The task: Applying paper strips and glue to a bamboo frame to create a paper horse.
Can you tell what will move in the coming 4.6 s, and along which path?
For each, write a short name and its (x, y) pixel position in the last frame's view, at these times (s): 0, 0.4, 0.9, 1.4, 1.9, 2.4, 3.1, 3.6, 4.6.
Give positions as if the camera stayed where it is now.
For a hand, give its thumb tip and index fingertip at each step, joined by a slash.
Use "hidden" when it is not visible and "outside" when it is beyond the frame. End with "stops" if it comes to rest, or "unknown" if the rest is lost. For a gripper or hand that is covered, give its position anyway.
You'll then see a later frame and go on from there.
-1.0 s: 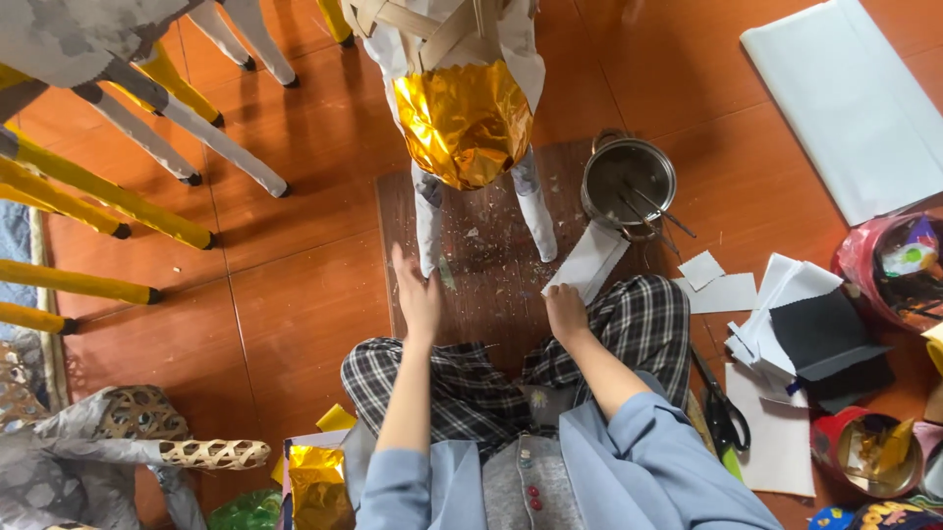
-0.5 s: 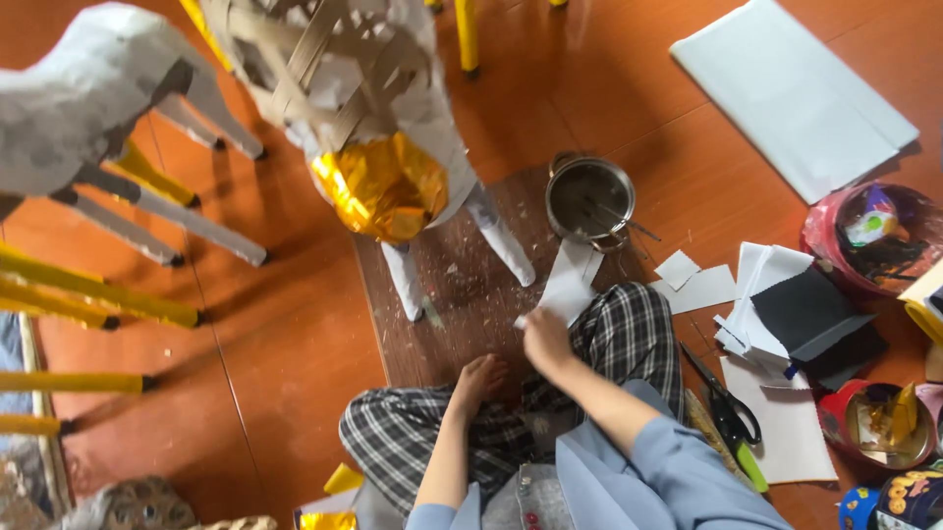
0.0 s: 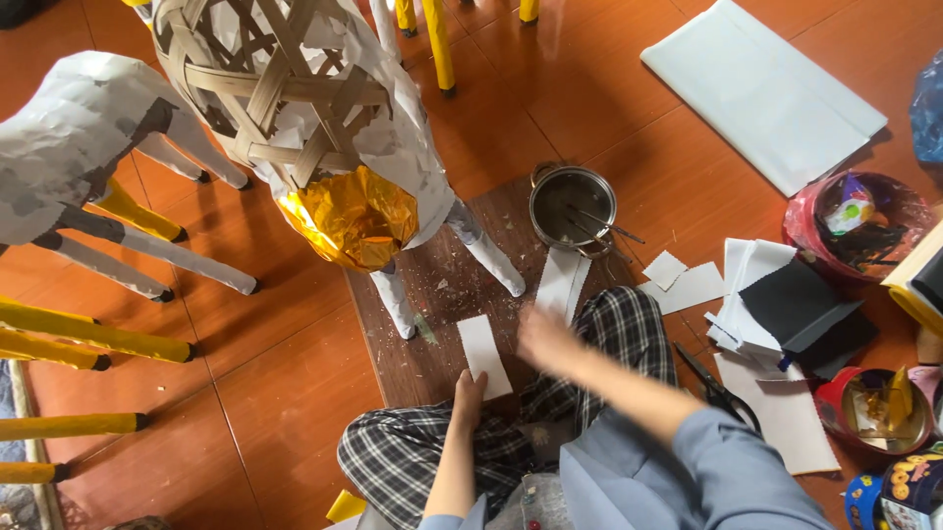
white paper strip: (483, 356) (501, 370) (500, 370) (492, 366) (492, 367) (484, 363) (501, 387) (475, 358) (464, 355)
thin dark glue brush: (585, 231) (579, 229) (547, 257) (549, 259) (564, 245) (564, 244) (566, 249) (548, 283) (465, 347)
left hand: (488, 370)/(484, 372) (489, 385)/(483, 376) (492, 379)/(483, 379) (479, 373)/(477, 367) (487, 369)/(477, 372) (470, 366)/(467, 359) (492, 382)/(491, 379) (468, 359)/(469, 366) (462, 360)/(454, 351)
right hand: (533, 327)/(529, 318) (589, 250)/(583, 234) (559, 284)/(556, 293) (560, 271)/(549, 278) (578, 265)/(561, 265) (579, 265)/(563, 264) (575, 266)/(563, 264) (572, 320)/(557, 312) (507, 365)/(505, 359)

